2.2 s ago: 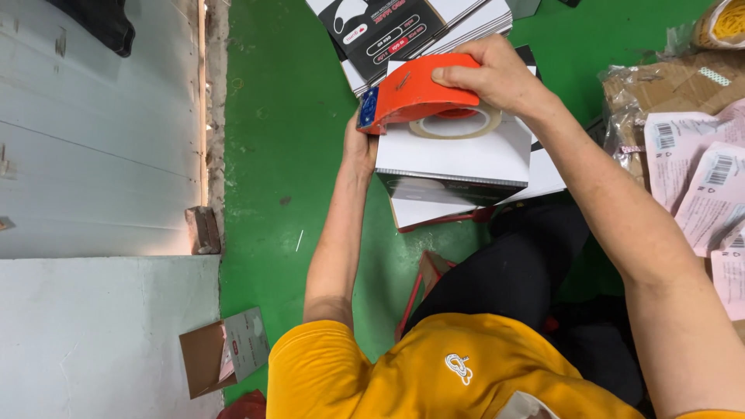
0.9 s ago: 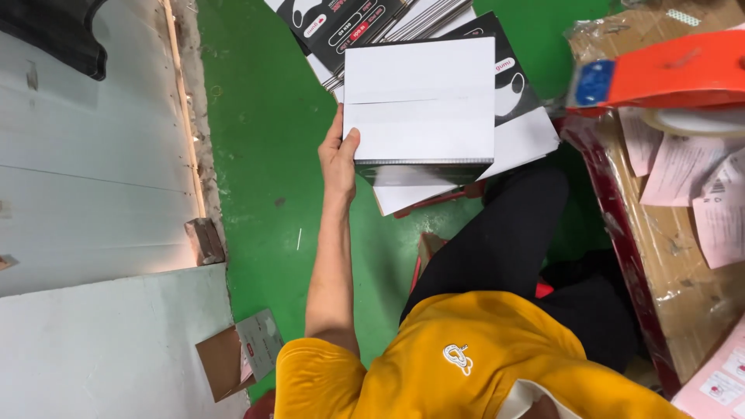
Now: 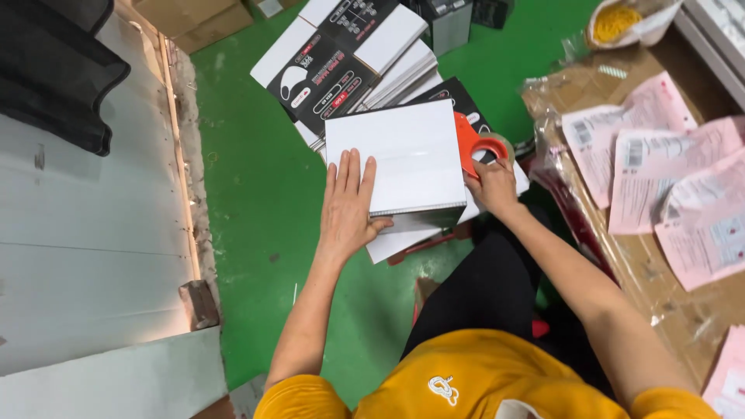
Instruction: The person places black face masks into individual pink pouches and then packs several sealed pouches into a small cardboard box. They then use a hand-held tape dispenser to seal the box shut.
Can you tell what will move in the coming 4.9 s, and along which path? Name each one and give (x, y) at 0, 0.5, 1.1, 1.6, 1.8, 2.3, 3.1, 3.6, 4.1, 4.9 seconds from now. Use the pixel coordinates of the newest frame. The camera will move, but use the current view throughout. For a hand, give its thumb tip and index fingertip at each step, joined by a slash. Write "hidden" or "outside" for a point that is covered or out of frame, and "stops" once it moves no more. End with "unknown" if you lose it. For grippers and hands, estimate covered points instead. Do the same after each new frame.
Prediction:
orange tape dispenser: (480, 148) (487, 168) stops
small cardboard box with white flaps: (396, 165) (398, 165) (400, 144) (396, 152) (385, 149) (389, 126) (378, 169) stops
left hand: (391, 228)/(369, 157) (392, 227)/(370, 158) (426, 248)/(414, 240) (409, 201)/(410, 181) (388, 217)/(394, 194) (373, 213)/(372, 177) outside (704, 400)/outside outside outside
right hand: (468, 175)/(471, 158) (472, 177)/(453, 175) (441, 195)/(439, 184) (425, 134)/(468, 74) (447, 117)/(455, 90) outside outside (705, 403)/outside outside outside

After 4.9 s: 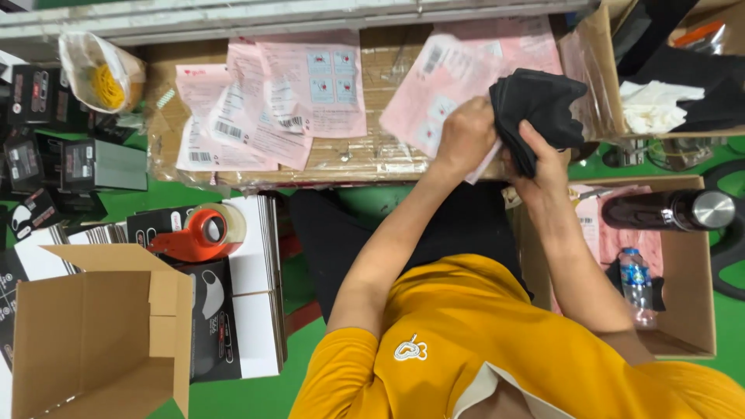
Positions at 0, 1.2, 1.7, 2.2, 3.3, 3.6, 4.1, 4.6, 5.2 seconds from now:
pink mask pouch: (440, 102) (452, 131) (408, 140) (335, 107) (289, 101) stops
stack of black face masks: hidden hidden hidden hidden hidden outside (438, 91) (441, 119) (595, 74)
pink mask pouch: hidden (454, 89) (454, 89) (454, 89) (454, 89) (454, 89) (454, 89) (454, 89) (437, 81)
left hand: (492, 121)/(493, 109) (437, 133)/(432, 115) (375, 100)/(386, 112) (321, 95)/(250, 76) (284, 106)/(231, 88) (397, 80)/(328, 14) (439, 131)/(396, 50) (446, 131)/(431, 62) (490, 117)/(486, 109)
right hand: (521, 127)/(535, 107) (461, 133)/(446, 116) (426, 111)/(432, 95) (350, 118)/(370, 76) unknown

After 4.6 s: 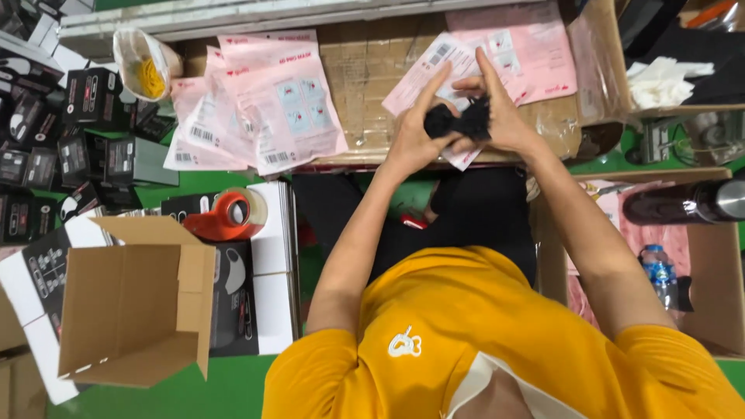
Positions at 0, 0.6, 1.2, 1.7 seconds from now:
stack of black face masks: (459, 120) (629, 71) (554, 70) (552, 111)
pink mask pouch: (433, 84) (456, 79) (487, 45) (522, 131)
left hand: (464, 132)/(447, 61) (512, 118)/(508, 109) (496, 62)/(495, 40) (528, 121)/(524, 57)
right hand: (453, 138)/(476, 53) (605, 100)/(637, 68) (545, 79)/(561, 50) (536, 128)/(535, 106)

